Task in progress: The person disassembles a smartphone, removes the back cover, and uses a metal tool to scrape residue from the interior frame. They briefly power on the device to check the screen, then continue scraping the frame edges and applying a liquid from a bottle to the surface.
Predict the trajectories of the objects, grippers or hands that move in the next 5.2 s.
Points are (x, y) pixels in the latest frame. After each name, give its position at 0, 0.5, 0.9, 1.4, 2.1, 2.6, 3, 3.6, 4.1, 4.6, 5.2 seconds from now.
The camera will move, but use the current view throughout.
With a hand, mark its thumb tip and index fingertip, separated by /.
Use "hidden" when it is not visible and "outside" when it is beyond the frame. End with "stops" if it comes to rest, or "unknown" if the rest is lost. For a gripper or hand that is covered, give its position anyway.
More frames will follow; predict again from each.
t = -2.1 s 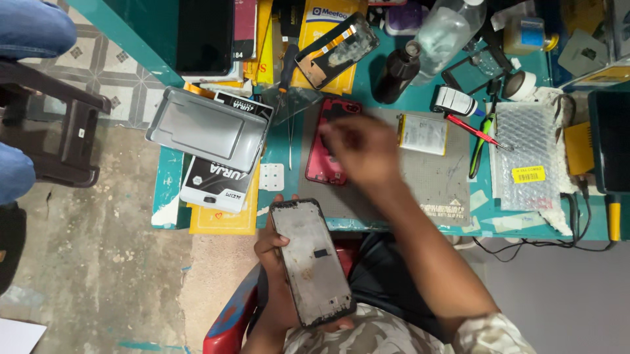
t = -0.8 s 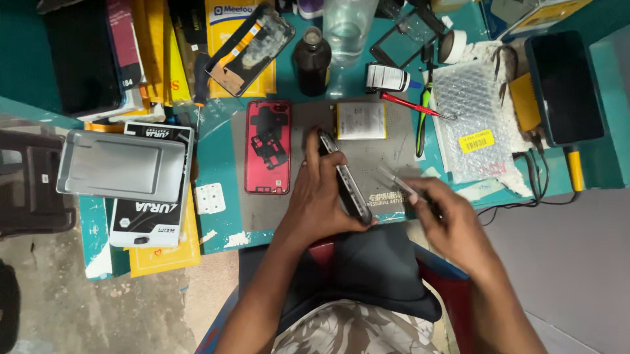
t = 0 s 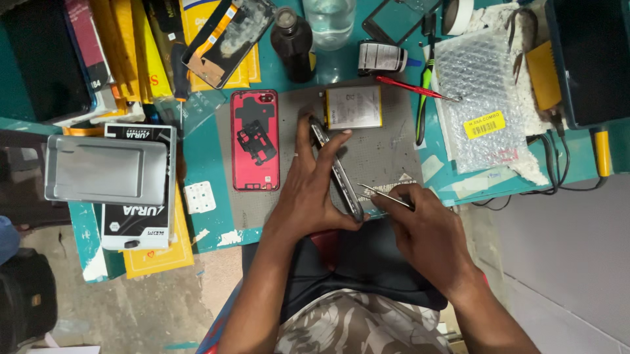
smartphone frame with gray metal plate: (337, 169) (333, 168) (334, 167) (321, 183) stops
metal tweezers: (392, 199) (389, 199) (390, 200) (384, 174) (374, 174) (376, 181) (379, 184) (377, 184) (375, 183) (377, 190) (378, 189)
left hand: (359, 227)/(345, 131) (354, 226)/(343, 130) (354, 224)/(343, 128) (346, 235)/(296, 132) stops
right hand: (395, 221)/(377, 197) (389, 223)/(372, 195) (389, 221)/(371, 195) (372, 194)/(352, 174) (357, 194)/(339, 174) (357, 201)/(341, 179) (361, 206)/(345, 183) (355, 205)/(342, 181) (355, 198)/(341, 179) (356, 214)/(344, 186) (358, 213)/(345, 187)

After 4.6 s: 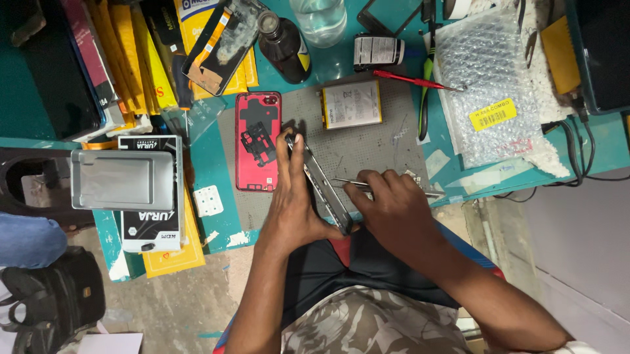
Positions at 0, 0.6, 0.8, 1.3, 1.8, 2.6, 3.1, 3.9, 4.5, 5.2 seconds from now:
metal tweezers: (382, 187) (382, 187) (376, 183) (380, 192) (385, 201) (397, 217) (391, 213) (390, 212) (377, 186) (374, 192)
right hand: (362, 213)/(348, 184) (364, 211)/(349, 185) (357, 209)/(342, 180) (360, 224)/(348, 190) (367, 225)/(355, 198) (381, 237)/(366, 214) (376, 230)/(361, 208) (365, 230)/(361, 210) (354, 214)/(340, 183) (360, 210)/(342, 185)

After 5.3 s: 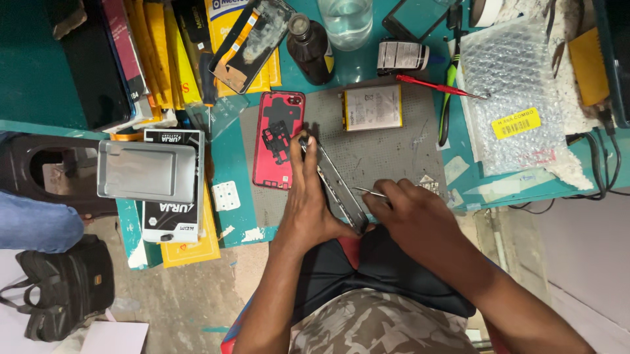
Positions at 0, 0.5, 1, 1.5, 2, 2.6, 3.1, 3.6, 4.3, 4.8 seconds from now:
metal tweezers: (395, 199) (379, 159) (380, 161) (381, 161) (382, 162) (388, 177) (393, 183) (403, 208) (409, 215) (417, 216)
right hand: (385, 220)/(366, 194) (356, 179)/(342, 154) (354, 179)/(341, 155) (354, 179)/(342, 154) (356, 184)/(345, 157) (364, 194)/(350, 168) (370, 206)/(357, 178) (389, 230)/(374, 205) (398, 233)/(377, 209) (393, 234)/(375, 209)

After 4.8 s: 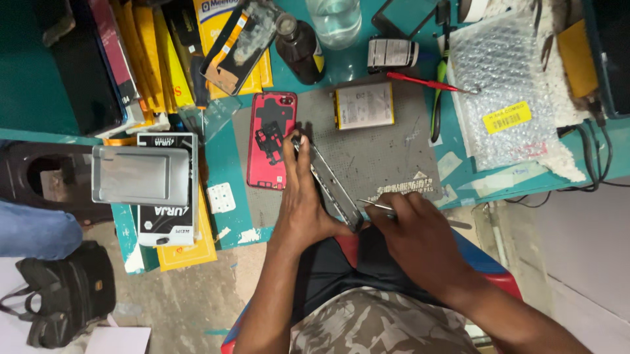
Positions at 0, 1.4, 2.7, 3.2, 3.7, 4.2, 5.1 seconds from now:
metal tweezers: (411, 213) (368, 141) (369, 149) (373, 151) (372, 154) (369, 152) (367, 156)
right hand: (387, 232)/(369, 208) (341, 156)/(328, 134) (344, 166)/(331, 140) (343, 168)/(331, 144) (343, 172)/(332, 148) (341, 169)/(329, 143) (340, 169)/(328, 145)

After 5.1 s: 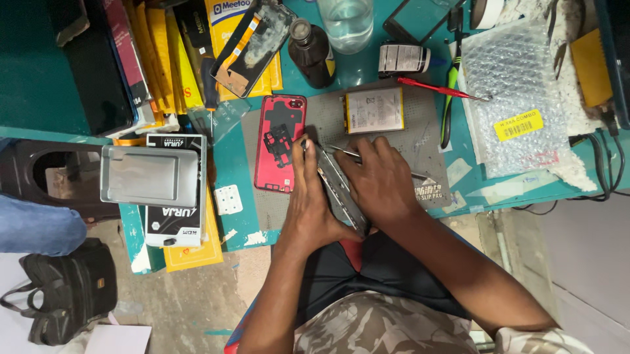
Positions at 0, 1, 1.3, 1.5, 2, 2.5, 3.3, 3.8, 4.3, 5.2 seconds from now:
smartphone frame with gray metal plate: (338, 188) (337, 189) (337, 189) (339, 189) (338, 186) (338, 187) (341, 187) (338, 187) (338, 185) (312, 233)
metal tweezers: (376, 162) (382, 166) (379, 167) (381, 165) (382, 164) (380, 161) (389, 172) (395, 185) (395, 184) (406, 156)
green and black toothbrush: (451, 89) (451, 89) (451, 89) (451, 89) (451, 89) (451, 89) (451, 89) (451, 89) (451, 89) (470, 81)
left hand: (372, 235)/(302, 140) (373, 235)/(305, 140) (373, 236)/(305, 141) (373, 237)/(304, 141) (374, 234)/(306, 140) (374, 234)/(306, 138) (374, 234)/(303, 139) (372, 233)/(304, 139) (374, 235)/(305, 139) (378, 285)/(228, 198)
right hand: (348, 174)/(337, 150) (352, 178)/(341, 155) (352, 180)/(342, 155) (350, 180)/(341, 154) (350, 178)/(341, 152) (350, 175)/(340, 151) (357, 186)/(348, 161) (365, 201)/(355, 175) (372, 203)/(360, 178) (448, 115)/(467, 101)

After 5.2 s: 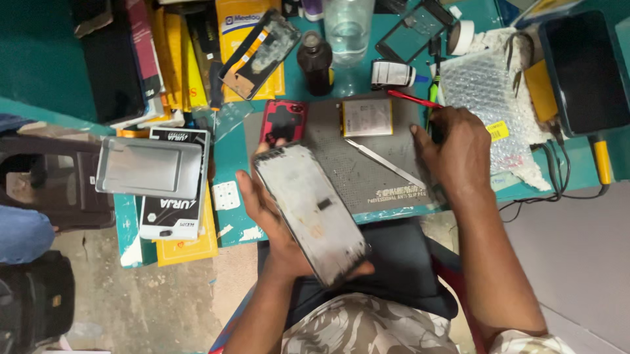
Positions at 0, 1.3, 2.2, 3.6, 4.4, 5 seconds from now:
smartphone frame with gray metal plate: (311, 213) (311, 220) (314, 229) (286, 219) (307, 219) (253, 190)
green and black toothbrush: (433, 100) (373, 181) (392, 226) (392, 218) (357, 182) (451, 119)
left hand: (367, 263)/(239, 177) (370, 271)/(243, 191) (373, 266)/(267, 239) (292, 230)/(205, 195) (272, 232)/(248, 174) (332, 198)/(228, 188)
right hand: (417, 128)/(431, 117) (390, 201)/(382, 174) (418, 258)/(400, 226) (421, 259)/(397, 213) (383, 206)/(358, 173) (461, 154)/(454, 109)

